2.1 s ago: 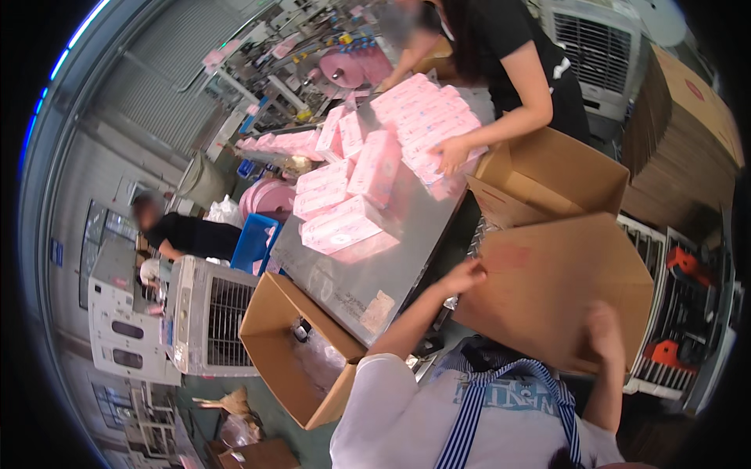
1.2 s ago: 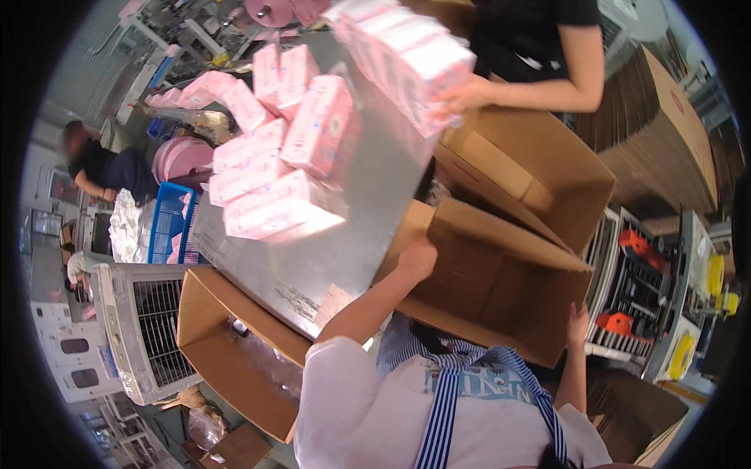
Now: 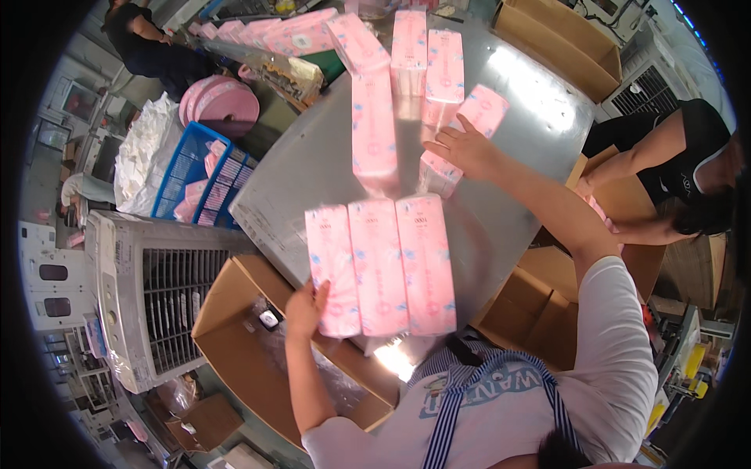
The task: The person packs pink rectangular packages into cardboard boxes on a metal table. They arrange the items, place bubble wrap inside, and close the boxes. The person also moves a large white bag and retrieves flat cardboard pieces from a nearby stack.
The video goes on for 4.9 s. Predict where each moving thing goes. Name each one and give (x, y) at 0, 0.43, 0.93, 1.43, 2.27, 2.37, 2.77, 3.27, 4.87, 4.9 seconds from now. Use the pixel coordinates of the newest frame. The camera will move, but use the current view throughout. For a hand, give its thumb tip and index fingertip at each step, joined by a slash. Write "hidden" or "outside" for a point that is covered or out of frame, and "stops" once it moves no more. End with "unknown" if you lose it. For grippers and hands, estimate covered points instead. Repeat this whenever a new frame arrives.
pink tissue pack: (333, 270) (361, 307) (358, 305) (361, 301) (544, 297) (537, 290) (524, 297) stops
pink tissue pack: (378, 267) (396, 278) (397, 277) (403, 276) (562, 310) (552, 297) (536, 306) (537, 297) stops
pink tissue pack: (426, 264) (441, 261) (441, 260) (446, 261) (576, 323) (563, 306) (546, 313) (552, 305) stops
pink tissue pack: (466, 138) (471, 229) (476, 240) (474, 230) (598, 333) (582, 313) (565, 321) stops
pink tissue pack: (374, 127) (374, 127) (370, 95) (507, 206) (619, 345) (602, 324) (584, 327) stops
small clear plastic packet: hidden hidden hidden hidden hidden hidden hidden hidden (376, 336) (405, 337)
left hand: (329, 285)/(318, 279) (368, 325)/(349, 312) (371, 320)/(351, 303) (350, 316)/(346, 306) (517, 261)/(509, 268) (514, 262)/(503, 257) (515, 324)/(509, 294) (527, 322)/(524, 303) (368, 343)/(365, 338) (395, 337)/(393, 331)
right hand: (459, 167)/(431, 141) (410, 164)/(429, 140) (378, 135)/(382, 65) (509, 196)/(500, 195) (608, 317)/(602, 319) (594, 306)/(595, 304) (542, 331)/(559, 316) (531, 334)/(551, 319) (509, 323)/(505, 315) (505, 326)/(501, 317)

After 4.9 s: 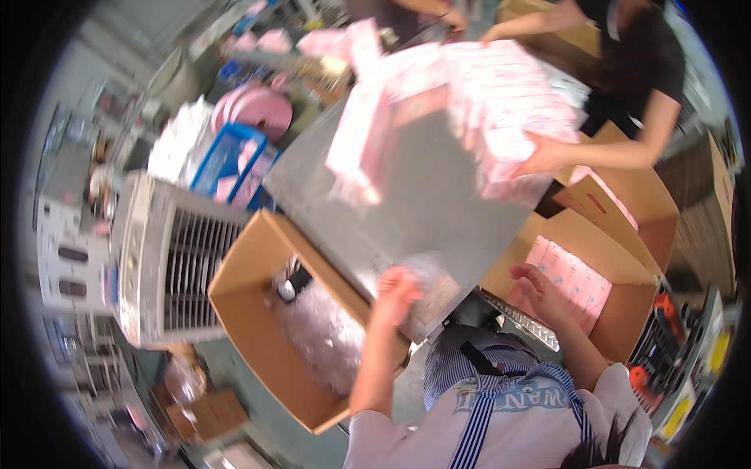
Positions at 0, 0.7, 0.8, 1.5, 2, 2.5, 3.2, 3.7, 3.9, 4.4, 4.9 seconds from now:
small clear plastic packet: (420, 279) (574, 289) hidden hidden hidden hidden hidden hidden hidden hidden hidden
pink tissue pack: (358, 131) (358, 131) (358, 131) (467, 175) (495, 185) (521, 192) (567, 287) (560, 280) stops
pink tissue pack: (411, 70) (411, 70) (411, 70) (411, 70) (445, 160) (466, 181) (540, 268) stops
pink tissue pack: hidden hidden hidden (420, 39) (420, 39) (420, 39) (420, 39) (505, 131) (527, 140) (525, 121) (509, 104)
pink tissue pack: hidden hidden hidden hidden (367, 56) (367, 56) (367, 56) (367, 56) (367, 56) (454, 137) (474, 144)
pink tissue pack: hidden hidden hidden hidden hidden hidden hidden hidden (445, 21) (445, 21) (421, 65)
left hand: (410, 278)/(409, 272) (562, 305)/(565, 278) (548, 279)/(547, 253) (465, 194)/(453, 151) (449, 180)/(429, 156) (467, 225)/(465, 199) (539, 281)/(541, 245) (525, 154)/(520, 139) (525, 181)/(523, 167) (473, 174)/(474, 159) (426, 107)/(419, 77)
right hand: (521, 280)/(517, 272) (581, 291)/(585, 282) (582, 283)/(587, 274) (531, 249)/(537, 232) (505, 191)/(511, 179) (518, 226)/(536, 180) (567, 285)/(570, 283) (567, 253)/(580, 237) (542, 203)/(557, 183) (503, 183)/(520, 157) (506, 182)/(527, 156)

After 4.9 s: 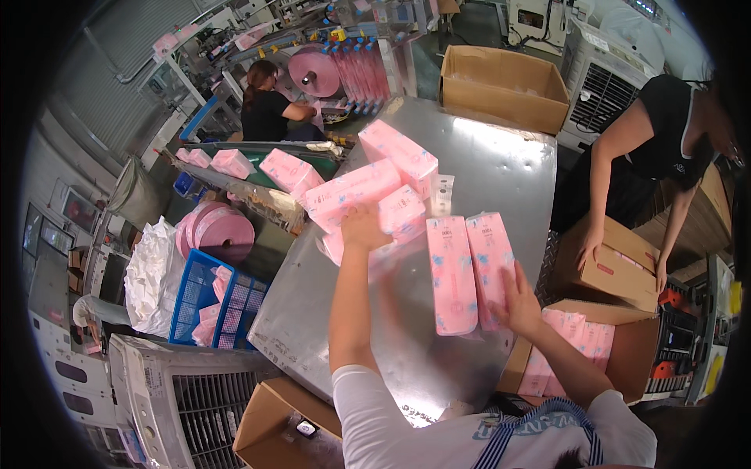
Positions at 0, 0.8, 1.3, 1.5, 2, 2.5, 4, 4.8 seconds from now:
brown cardboard box: (581, 349) (581, 349) (581, 349) (581, 349) (590, 365) (608, 367) (654, 331) (682, 329)
pink tissue pack: (566, 352) (566, 352) (566, 352) (566, 352) (562, 364) (584, 368) hidden hidden
pink tissue pack: (540, 355) (540, 355) (540, 355) (540, 355) (542, 356) (566, 361) hidden hidden
pink tissue pack: (493, 267) (540, 313) (673, 370) (656, 376) (634, 380) (639, 391) hidden hidden
pink tissue pack: (452, 273) (477, 325) (623, 365) (601, 372) (606, 374) (623, 373) hidden hidden
pink tissue pack: (378, 225) (516, 356) (673, 364) (632, 376) (658, 390) (665, 381) hidden hidden
left hand: (390, 239)/(374, 204) (426, 377)/(419, 349) (571, 379)/(567, 370) (560, 381)/(560, 361) (538, 368)/(538, 347) (560, 356)/(560, 349) (614, 318)/(605, 310) (665, 317)/(657, 305)
right hand: (493, 303)/(509, 267) (539, 356)/(536, 307) (653, 383)/(643, 371) (615, 383)/(623, 372) (636, 379)/(641, 372) (621, 382)/(630, 372) (679, 315)/(682, 311) (668, 342)/(676, 337)

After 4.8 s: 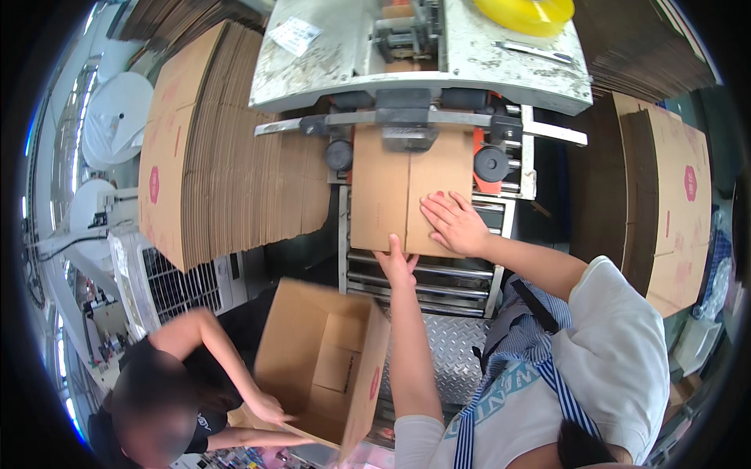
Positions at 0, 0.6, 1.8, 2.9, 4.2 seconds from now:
brown cardboard box: (411, 188) (424, 133) hidden hidden hidden
brown cardboard box: (678, 205) (678, 205) (675, 238) (669, 361) (439, 412)
left hand: (393, 235)/(378, 238) (449, 295)/(428, 278) (449, 391)/(446, 388) (525, 365)/(510, 355) (480, 444)/(472, 446)
right hand: (435, 236)/(426, 207) (608, 183)/(607, 172) (636, 276)/(650, 260) (693, 386)/(698, 381) (479, 302)/(480, 294)

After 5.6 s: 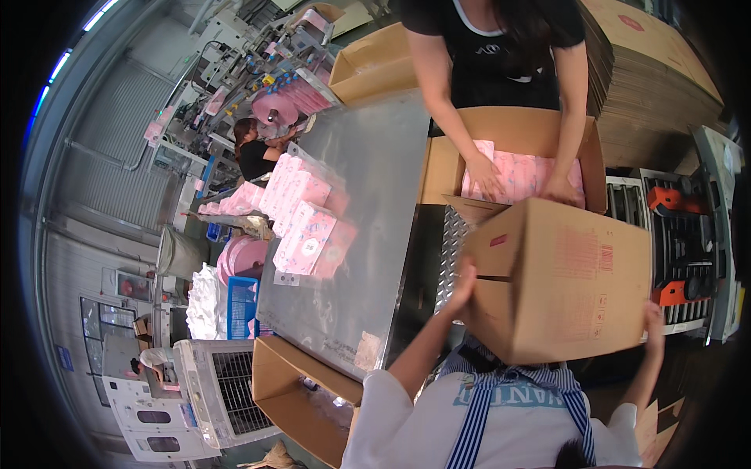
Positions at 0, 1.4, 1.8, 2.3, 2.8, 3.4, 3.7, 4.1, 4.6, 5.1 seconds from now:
brown cardboard box: (554, 281) (511, 283) (502, 270) stops
pink tissue pack: (305, 238) (332, 233) (362, 228) (400, 250) (411, 228) (510, 255) (588, 272) (567, 271) (553, 267) (553, 267)
pink tissue pack: hidden (316, 204) (316, 204) (350, 223) (364, 226) (426, 266) (545, 270) (539, 266) (519, 267) (519, 267)
pink tissue pack: hidden (308, 184) (308, 184) (342, 200) (340, 220) (368, 261) (505, 260) (513, 264) (487, 265) (487, 265)
pink tissue pack: hidden (289, 170) (289, 170) (319, 182) (314, 215) (331, 254) (471, 256) (488, 259) (460, 264) (460, 264)
pink tissue pack: hidden (265, 173) (295, 147) (297, 172) (290, 216) (288, 259) (436, 255) (464, 254) (438, 266) (438, 266)
left hand: (470, 269)/(468, 259) (321, 258)/(304, 252) (292, 161)/(285, 156) (319, 189)/(312, 167) (297, 217)/(306, 224) (300, 255)/(317, 262) (439, 242)/(445, 252) (488, 284)/(473, 264) (491, 289)/(489, 279) (337, 403)/(334, 401)
right hand: (648, 303)/(642, 310) (567, 266)/(572, 239) (433, 294)/(431, 272) (386, 247)/(402, 228) (388, 214)/(408, 198) (489, 208)/(485, 232) (581, 240)/(581, 243) (533, 280)/(555, 263) (527, 291)/(543, 279) (549, 279)/(551, 274)

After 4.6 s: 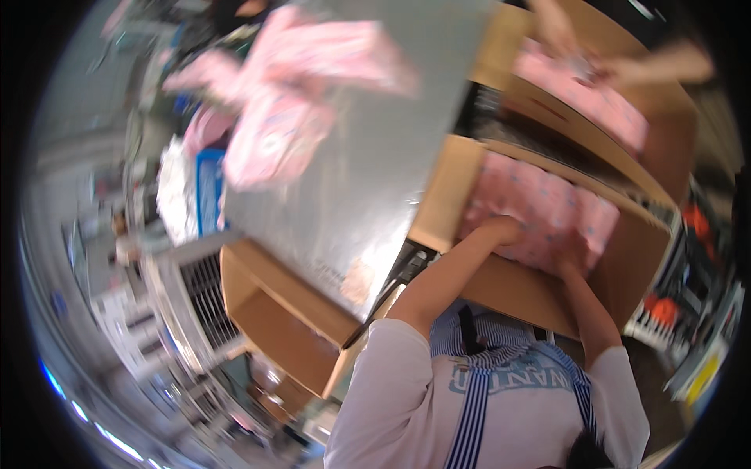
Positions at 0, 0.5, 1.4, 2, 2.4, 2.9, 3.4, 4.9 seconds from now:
small clear plastic packet: hidden (309, 303) (290, 286) (343, 262) hidden hidden hidden hidden
pink tissue pack: (268, 135) (268, 135) (268, 135) (268, 135) (268, 135) (268, 135) (289, 123) (506, 203)
left hand: (526, 233)/(524, 216) (315, 303)/(311, 300) (291, 289)/(292, 291) (349, 253)/(342, 248) (368, 292)/(369, 296) (306, 279)/(306, 276) (299, 147)/(280, 123) (404, 184)/(386, 158)
right hand: (556, 246)/(573, 238) (577, 239)/(579, 233) (544, 218)/(542, 222) (544, 267)/(544, 260) (568, 262)/(569, 255) (433, 270)/(436, 252) (511, 257)/(518, 229) (494, 219)/(519, 185)

